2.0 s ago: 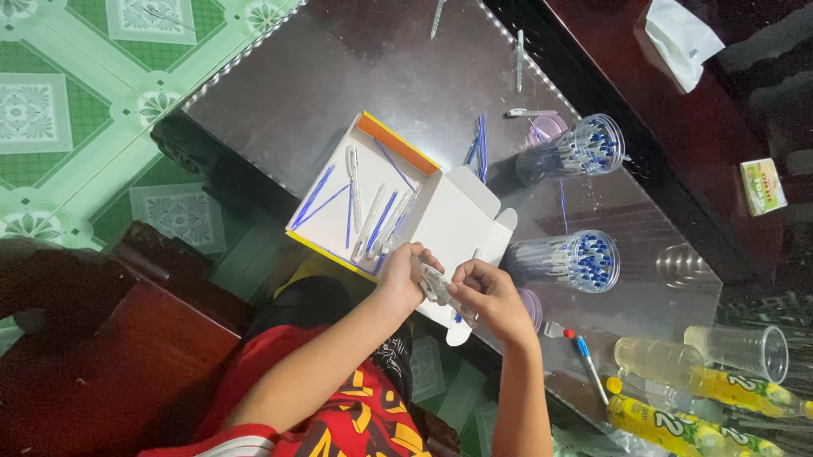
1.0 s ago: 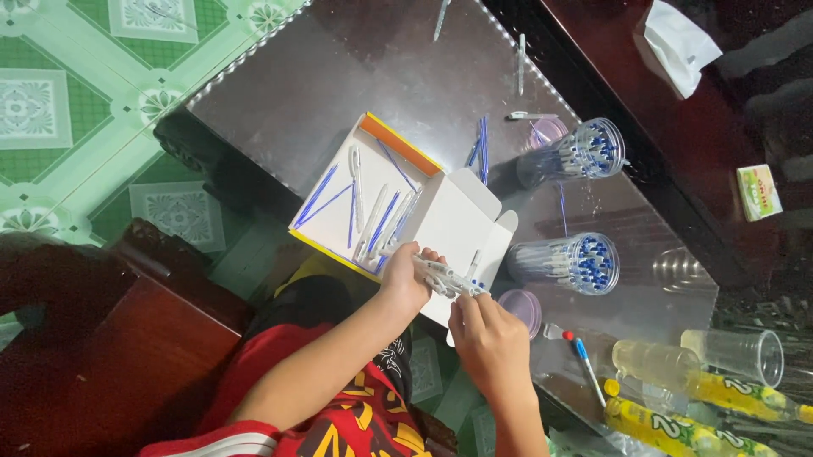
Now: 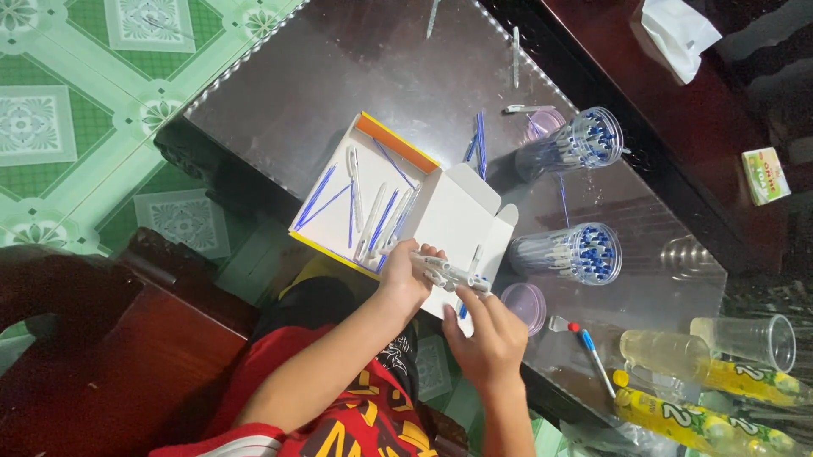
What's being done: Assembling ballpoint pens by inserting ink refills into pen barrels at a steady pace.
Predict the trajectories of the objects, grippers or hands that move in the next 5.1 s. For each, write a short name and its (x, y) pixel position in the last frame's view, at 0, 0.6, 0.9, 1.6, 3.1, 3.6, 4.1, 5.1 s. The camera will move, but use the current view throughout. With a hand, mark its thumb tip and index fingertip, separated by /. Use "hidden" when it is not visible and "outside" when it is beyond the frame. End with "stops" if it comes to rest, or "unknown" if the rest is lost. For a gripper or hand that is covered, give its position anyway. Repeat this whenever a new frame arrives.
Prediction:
bundle of clear pen barrels: (442, 272) (427, 258) (425, 255) (427, 255) (399, 255) (364, 239) (320, 218) (329, 223)
left hand: (416, 243)/(421, 246) (399, 236)/(404, 236) (398, 229)/(406, 233) (412, 231)/(418, 234) (387, 224)/(394, 221) (353, 212)/(361, 212) (306, 192)/(309, 191) (312, 194)/(320, 190)
right hand: (450, 303)/(459, 290) (455, 335)/(451, 315) (459, 310)/(456, 299) (468, 276)/(479, 263) (453, 285)/(458, 264) (439, 279)/(448, 252) (403, 215)/(404, 214) (387, 201)/(396, 207)

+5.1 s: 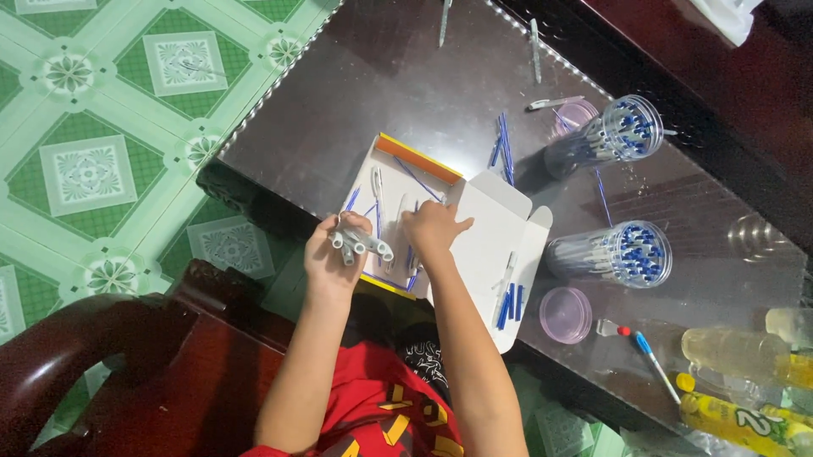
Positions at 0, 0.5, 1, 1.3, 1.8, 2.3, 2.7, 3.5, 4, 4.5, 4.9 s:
bundle of clear pen barrels: (354, 244) (352, 243) (350, 241) (349, 240) (335, 238) (307, 237) (302, 237) (294, 238) (287, 237) (294, 237) (290, 243)
bunch of blue ink refills: (413, 241) (478, 289) (450, 439) (444, 396) (442, 304) (377, 231) (381, 222) (384, 221) (385, 218) (377, 220) (378, 206)
left hand: (336, 217)/(343, 213) (336, 218)/(340, 214) (329, 214)/(343, 205) (330, 213)/(343, 206) (314, 214)/(321, 209) (286, 216)/(288, 211) (281, 216)/(282, 213) (271, 215)/(274, 212) (265, 214)/(267, 213) (272, 212)/(274, 211) (264, 216)/(268, 215)
right hand: (410, 215)/(420, 219) (475, 279)/(463, 281) (434, 431)/(431, 431) (421, 402)/(413, 387) (415, 298)/(416, 300) (370, 240)/(373, 242) (383, 236)/(388, 231) (377, 219)/(378, 206) (368, 210)/(370, 204) (362, 211)/(360, 204) (357, 211)/(360, 217)

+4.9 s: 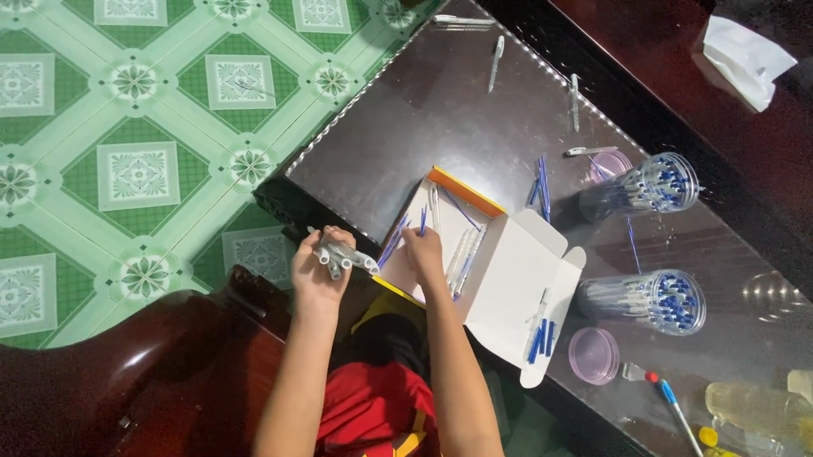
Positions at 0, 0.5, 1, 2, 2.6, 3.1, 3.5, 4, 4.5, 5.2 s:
bundle of clear pen barrels: (340, 258) (337, 259) (341, 258) (341, 256) (352, 270) (367, 274) (433, 297) (415, 264) (435, 264) (468, 265)
bunch of blue ink refills: (422, 231) (409, 230) (403, 229) (414, 227) (408, 229) (423, 232) (529, 338) (438, 227) (393, 252) (499, 268)
left hand: (320, 230)/(324, 230) (315, 233)/(320, 231) (321, 231)/(326, 230) (323, 229)/(327, 230) (334, 235)/(335, 232) (351, 229)/(346, 237) (423, 254)/(420, 260) (414, 239)/(425, 236) (408, 237)/(418, 237) (458, 246)/(479, 251)
right hand: (402, 233)/(403, 239) (406, 248)/(410, 248) (410, 247)/(410, 247) (390, 231)/(399, 232) (411, 244)/(412, 246) (415, 239)/(413, 242) (510, 329)/(511, 341) (419, 229)/(432, 240) (379, 263)/(396, 242) (485, 252)/(489, 260)

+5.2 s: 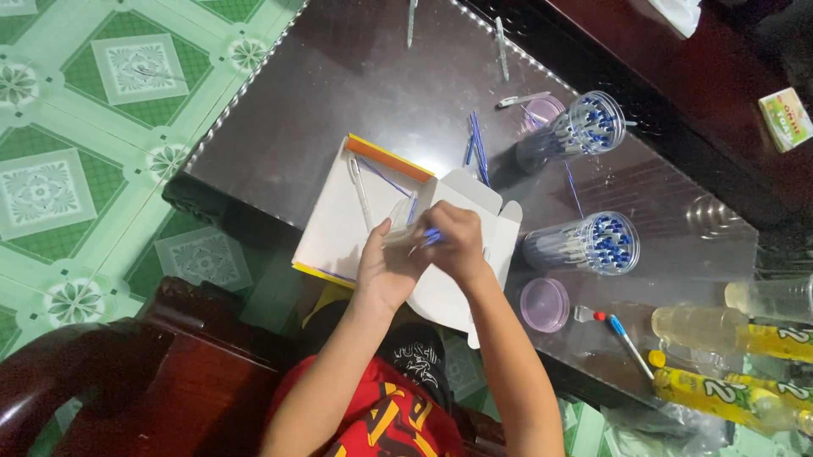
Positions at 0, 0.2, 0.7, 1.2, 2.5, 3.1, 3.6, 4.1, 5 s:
bundle of clear pen barrels: (404, 237) (420, 223) (445, 256) (438, 266) (431, 268) (424, 261) (429, 259) stops
bunch of blue ink refills: (433, 236) (464, 211) (477, 258) (535, 253) (531, 236) (515, 248) (518, 259) (505, 256) (510, 271)
left hand: (393, 219)/(416, 221) (406, 223)/(422, 238) (450, 272)/(445, 254) (437, 271)/(427, 271) (442, 279)/(449, 267) (436, 275)/(433, 277) (434, 268)/(445, 265) stops
right hand: (416, 222)/(421, 230) (451, 197)/(450, 207) (459, 238)/(458, 252) (585, 240)/(550, 244) (527, 235)/(530, 200) (506, 243)/(517, 217) (505, 256)/(518, 230) (508, 243)/(484, 246) (498, 261)/(495, 260)

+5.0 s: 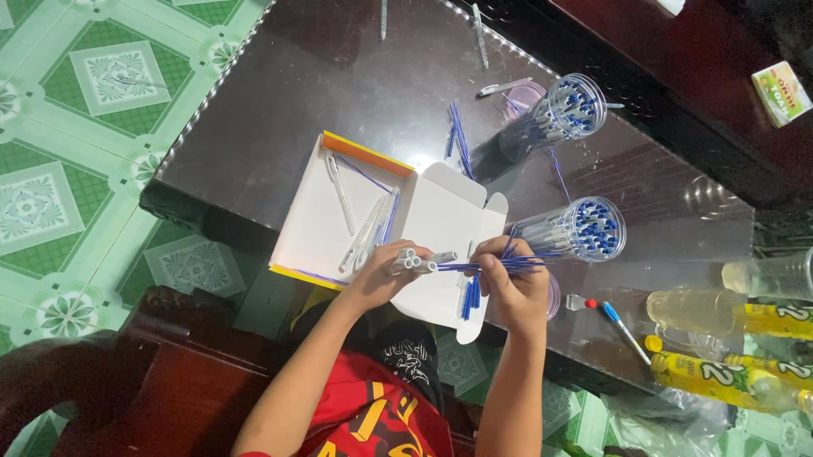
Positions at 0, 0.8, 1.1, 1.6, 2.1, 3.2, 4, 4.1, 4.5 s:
bundle of clear pen barrels: (418, 261) (420, 257) (415, 257) (409, 255) (411, 255) (417, 265) (386, 247) stops
bunch of blue ink refills: (495, 264) (493, 243) (491, 239) (479, 235) (480, 234) (493, 256) (471, 283) (468, 283) (457, 278)
right hand: (483, 255)/(480, 254) (473, 235)/(472, 245) (471, 231)/(472, 240) (457, 230)/(465, 224) (467, 226)/(479, 223) (479, 242)/(487, 241) (479, 268)/(480, 272) (476, 267)/(479, 269) (454, 265)/(460, 264)

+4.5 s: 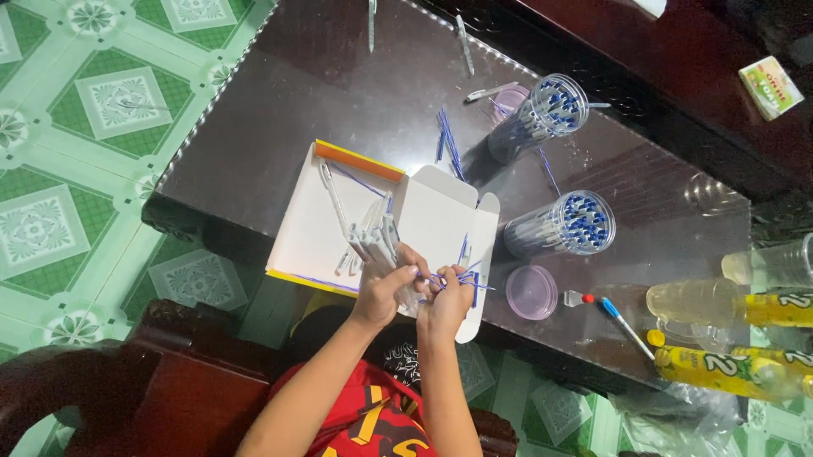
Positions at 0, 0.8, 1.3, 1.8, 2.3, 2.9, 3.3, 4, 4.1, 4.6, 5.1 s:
bundle of clear pen barrels: (380, 249) (401, 256) (421, 278) (426, 280) (428, 281) (430, 276) (429, 271) (409, 261) (411, 263) (401, 271) (436, 282)
bunch of blue ink refills: (451, 279) (444, 290) (530, 316) (516, 298) (493, 287) (490, 288) (503, 300) (421, 383) (415, 380) (407, 376) (530, 292)
left hand: (420, 267)/(414, 262) (430, 274)/(434, 273) (442, 281)/(435, 280) (439, 278)/(436, 284) (436, 281)/(437, 284) (430, 280)/(435, 281) (431, 276)/(430, 276) (426, 278)/(423, 271) (426, 277)/(427, 276) (412, 280)/(419, 268) (442, 285)/(438, 285)
right hand: (449, 268)/(455, 266) (436, 285)/(433, 277) (518, 314)/(498, 308) (505, 296)/(487, 293) (480, 285)/(465, 285) (464, 281)/(459, 285) (479, 284)/(474, 268) (405, 371)/(404, 389) (419, 359)/(410, 357) (399, 381)/(403, 386) (502, 290)/(493, 281)

